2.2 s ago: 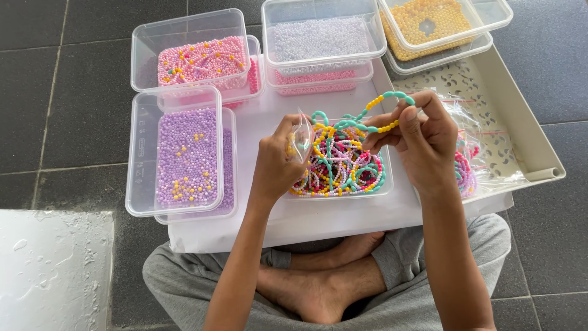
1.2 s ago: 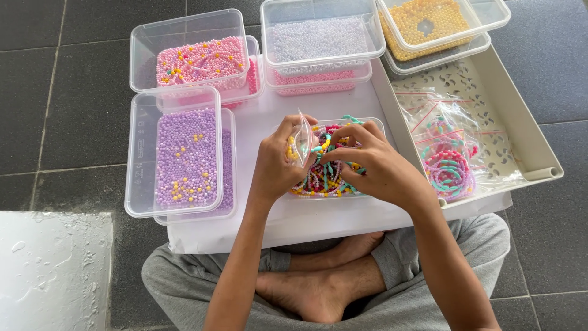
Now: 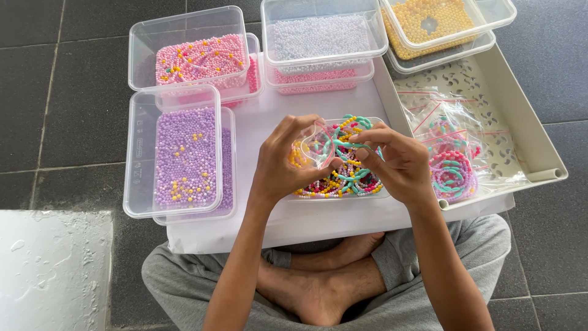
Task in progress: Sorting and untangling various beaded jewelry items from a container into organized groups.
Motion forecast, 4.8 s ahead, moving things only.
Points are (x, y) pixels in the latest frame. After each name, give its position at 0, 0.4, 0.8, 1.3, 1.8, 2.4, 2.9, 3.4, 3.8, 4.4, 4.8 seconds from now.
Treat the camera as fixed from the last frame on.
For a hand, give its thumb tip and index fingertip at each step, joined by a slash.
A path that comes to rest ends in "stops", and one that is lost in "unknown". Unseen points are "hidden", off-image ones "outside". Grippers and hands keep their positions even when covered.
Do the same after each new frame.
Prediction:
turquoise and yellow bead strand: (345, 141) (350, 147) (340, 147) (342, 143) (339, 147) stops
left hand: (340, 168)/(323, 117) (334, 170)/(329, 119) (334, 163)/(332, 131) (331, 157)/(329, 142) (330, 155)/(326, 143) (329, 152)/(326, 141) (329, 156)/(327, 143) stops
right hand: (355, 151)/(350, 139) (348, 152)/(344, 138) (344, 153)/(340, 136) (350, 145)/(354, 129) (344, 154)/(350, 138) (349, 155)/(347, 141) (351, 156)/(348, 142) (348, 156)/(346, 144) (348, 156)/(348, 144) stops

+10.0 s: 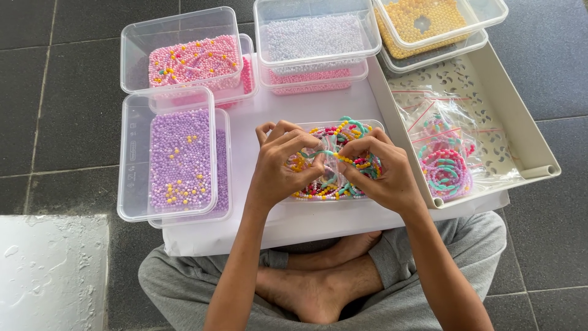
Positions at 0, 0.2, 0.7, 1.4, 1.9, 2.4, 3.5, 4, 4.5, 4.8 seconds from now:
turquoise and yellow bead strand: (333, 154) (334, 154) (333, 154) (335, 151) (340, 146) (341, 150) (336, 140) (336, 143) stops
left hand: (326, 160)/(327, 147) (326, 160)/(326, 146) (325, 160)/(326, 147) (327, 157)/(325, 142) (324, 152)/(329, 138) (333, 159)/(334, 145) (327, 148)/(327, 134) (327, 155)/(326, 136) stops
right hand: (341, 167)/(341, 153) (345, 163)/(344, 152) (339, 169)/(338, 153) (346, 162)/(344, 153) (353, 155)/(353, 141) (351, 158)/(352, 147) (350, 151)/(347, 137) (347, 151)/(344, 139) stops

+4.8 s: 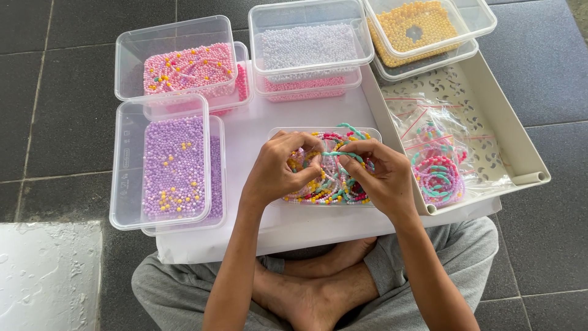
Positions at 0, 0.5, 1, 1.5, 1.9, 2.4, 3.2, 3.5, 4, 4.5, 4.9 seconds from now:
turquoise and yellow bead strand: (333, 154) (333, 155) (332, 157) (333, 161) (333, 160) (333, 160) (330, 162) stops
left hand: (323, 167)/(322, 145) (325, 169)/(323, 146) (328, 171)/(327, 148) (326, 171)/(326, 149) (328, 174)/(328, 153) (325, 170)/(326, 150) (323, 171)/(324, 149) (323, 173)/(324, 151) (325, 176)/(325, 154) stops
right hand: (344, 164)/(342, 151) (344, 165)/(342, 152) (341, 166)/(340, 153) (340, 169)/(340, 157) (339, 168)/(340, 155) (339, 170)/(341, 155) (340, 172)/(339, 160) (336, 175)/(336, 158) (338, 172)/(337, 160) (343, 170)/(340, 160) (346, 172)/(343, 162)

